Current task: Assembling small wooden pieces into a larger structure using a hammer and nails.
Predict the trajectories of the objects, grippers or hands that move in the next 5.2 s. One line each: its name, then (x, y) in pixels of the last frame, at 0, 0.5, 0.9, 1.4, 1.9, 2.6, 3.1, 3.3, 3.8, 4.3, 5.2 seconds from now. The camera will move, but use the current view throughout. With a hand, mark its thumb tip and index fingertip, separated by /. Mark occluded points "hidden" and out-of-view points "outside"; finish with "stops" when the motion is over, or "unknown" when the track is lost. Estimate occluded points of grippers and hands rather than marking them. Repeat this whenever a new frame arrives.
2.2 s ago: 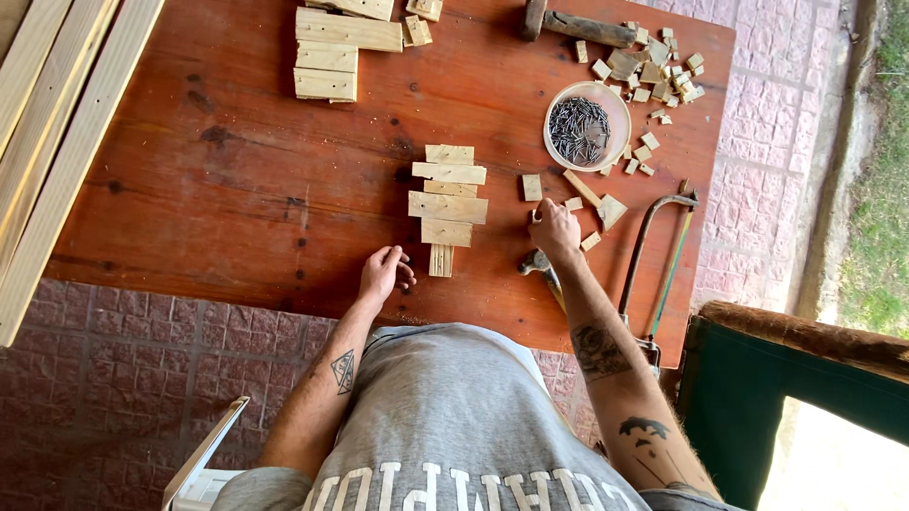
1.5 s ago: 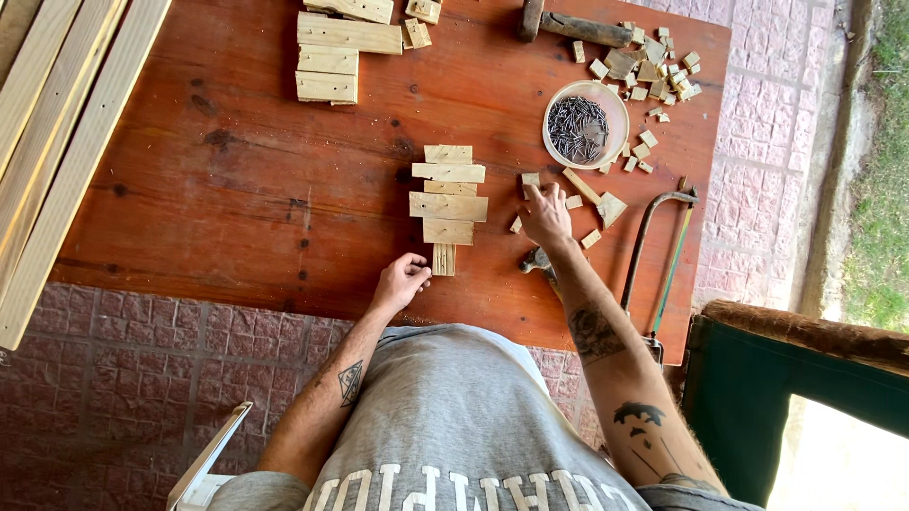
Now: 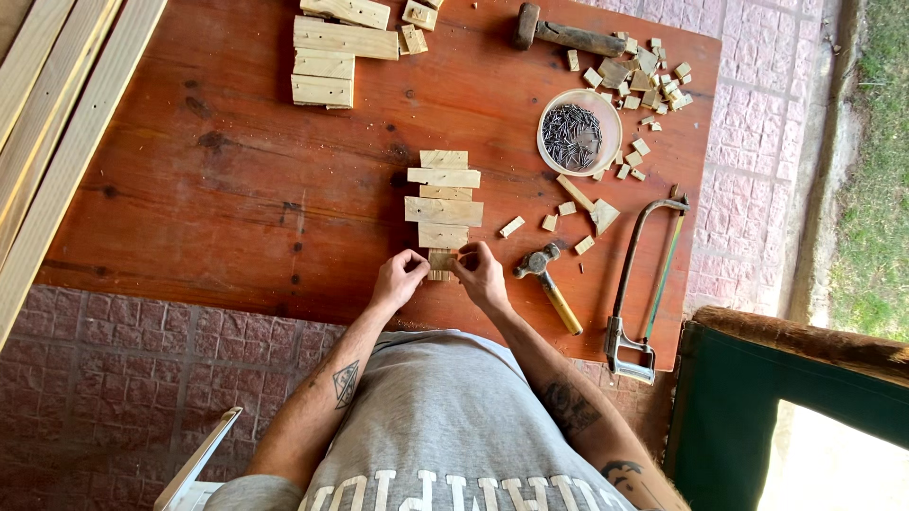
small flat rectangular wood block: (442, 260) (499, 220) (440, 265) (439, 258) (440, 257) (439, 257) (440, 256) (439, 256) (439, 254) (440, 256) (419, 244)
left hand: (428, 263)/(427, 263) (430, 263)/(431, 265) (430, 261)/(428, 260) (428, 259)/(424, 254) (428, 257)/(425, 253) (429, 255)/(425, 251) (428, 253)/(422, 249) (412, 251)/(414, 251) (434, 292)/(440, 279) (427, 272)/(433, 269) (414, 277)/(416, 278)
right hand: (450, 259)/(462, 251) (507, 221)/(515, 213) (449, 265)/(457, 262) (449, 259)/(455, 256) (449, 256)/(455, 254) (447, 256)/(454, 253) (450, 255)/(455, 253) (461, 257)/(460, 258) (448, 290)/(441, 268) (460, 276)/(455, 266) (454, 275)/(449, 265)

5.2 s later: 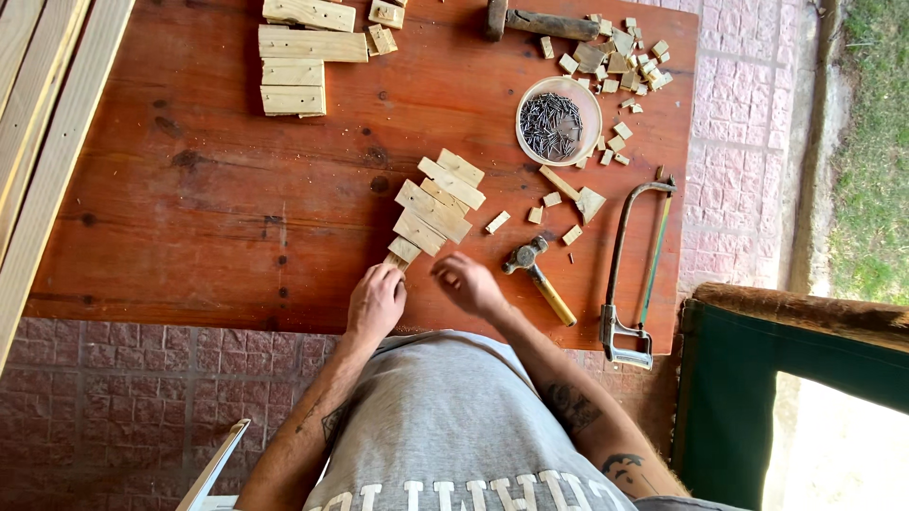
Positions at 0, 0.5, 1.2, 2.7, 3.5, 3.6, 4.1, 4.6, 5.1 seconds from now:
left hand: (401, 283)/(403, 284) (416, 266)/(398, 247) (413, 271)/(386, 247) (405, 271)/(386, 248) (396, 259)/(382, 231) stops
right hand: (441, 278)/(435, 269) (559, 208)/(563, 195) (567, 212)/(566, 205) (444, 234)/(444, 226) (426, 240)/(427, 233) (428, 241)/(429, 235) (409, 243)/(409, 238) stops

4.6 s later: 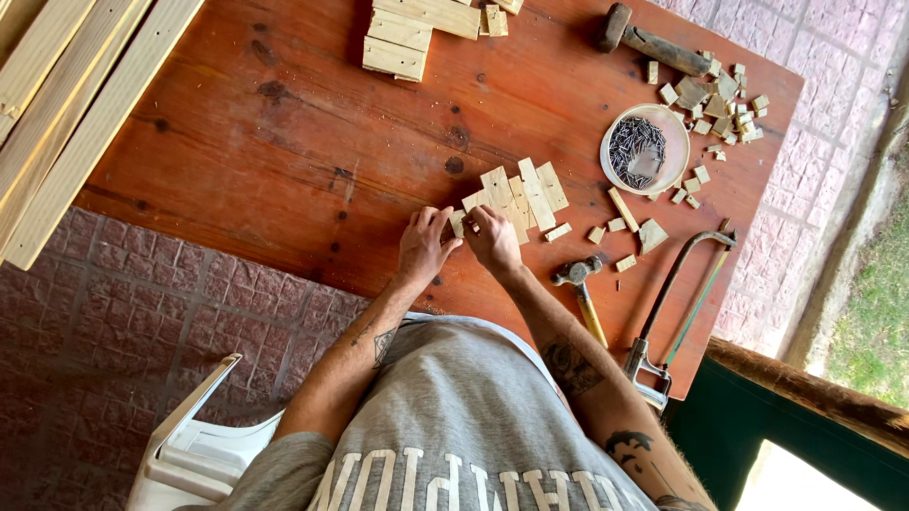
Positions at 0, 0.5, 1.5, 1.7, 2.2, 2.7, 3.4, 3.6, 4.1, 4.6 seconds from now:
ball-peen hammer with yellow handle: (585, 297) (585, 297) (585, 297) (585, 297) (585, 297) (588, 299) (496, 252) (488, 247) stops
left hand: (460, 240)/(451, 210) (467, 242)/(454, 209) (462, 227)/(458, 224) stops
right hand: (466, 226)/(467, 222) (467, 229)/(468, 226) (491, 240)/(490, 235) (504, 251)/(504, 244) (584, 269)/(589, 265) (576, 308)/(593, 312) (494, 260)/(506, 273) (485, 256)/(498, 268) stops

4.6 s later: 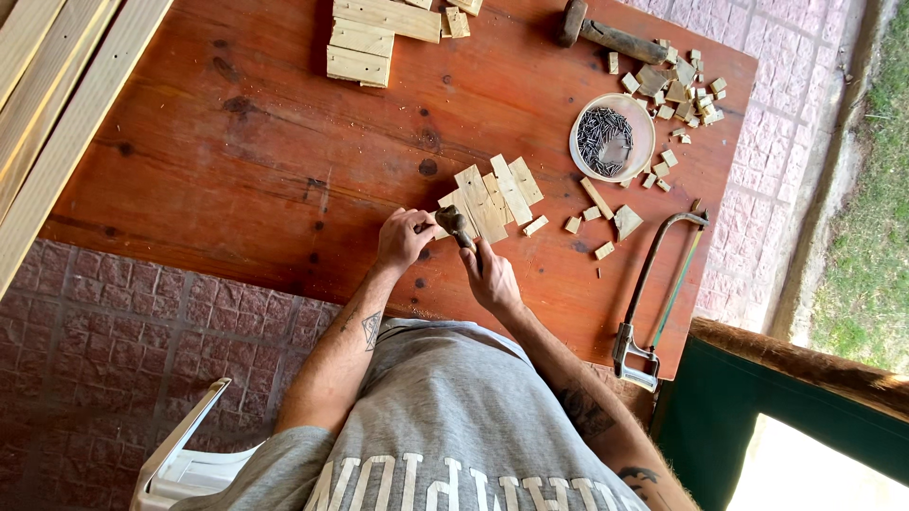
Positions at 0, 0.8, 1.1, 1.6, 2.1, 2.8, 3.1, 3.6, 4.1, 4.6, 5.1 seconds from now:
small flat rectangular wood block: (439, 226) (438, 226) (437, 224) (440, 229) (437, 228) (440, 226) (438, 223) (439, 224) (424, 224) (457, 242) (488, 262)
ball-peen hammer with yellow handle: (464, 241) (467, 240) (461, 240) (466, 242) (464, 243) (484, 231) (484, 233) (493, 236) (546, 269) (566, 301) (587, 306)
left hand: (438, 226)/(432, 226) (437, 228)/(433, 226) (437, 227)/(431, 226) (439, 225)/(432, 228) (436, 230)/(430, 230) (438, 230)/(434, 224) (448, 243)/(430, 204) (448, 244)/(431, 213) (438, 242)/(421, 211) (456, 242)/(454, 229) (487, 263)/(484, 252)
right hand: (461, 249)/(473, 259) (464, 248)/(476, 260) (457, 250)/(472, 261) (462, 246)/(474, 257) (458, 251)/(470, 261) (482, 242)/(488, 255) (485, 245)/(489, 258) (489, 245)/(495, 263) (532, 274)/(547, 283) (549, 305)/(572, 302) (492, 269)/(491, 266)

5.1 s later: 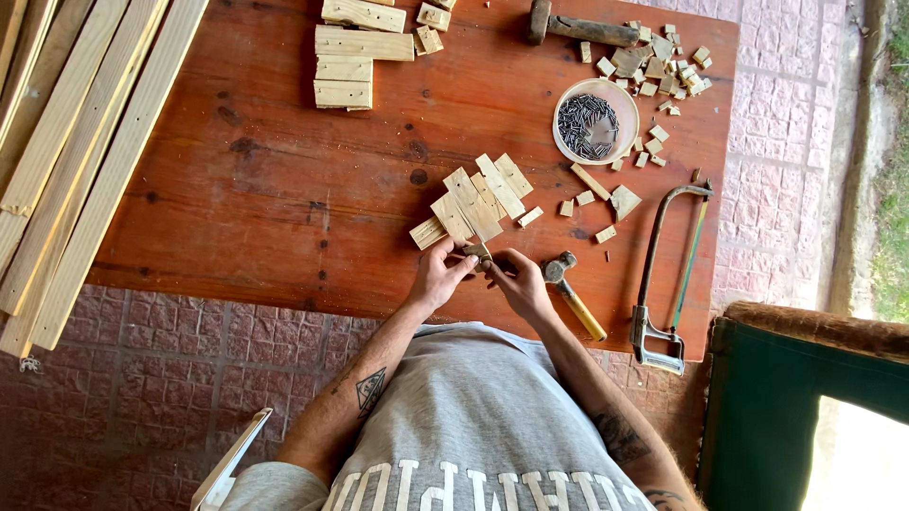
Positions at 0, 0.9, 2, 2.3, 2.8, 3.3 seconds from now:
small flat rectangular wood block: (479, 257) (487, 257) (495, 258) (504, 258) (530, 263) (595, 234)
left hand: (479, 258)/(475, 249) (482, 249)/(486, 254) (499, 263)/(489, 265) (507, 263)/(496, 268) (517, 262)/(519, 278) (509, 288)/(522, 279)
right hand: (483, 262)/(483, 261) (492, 263)/(491, 261) (502, 259)/(503, 259) (514, 266)/(519, 262) (534, 260)/(529, 256) (606, 231)/(607, 229)

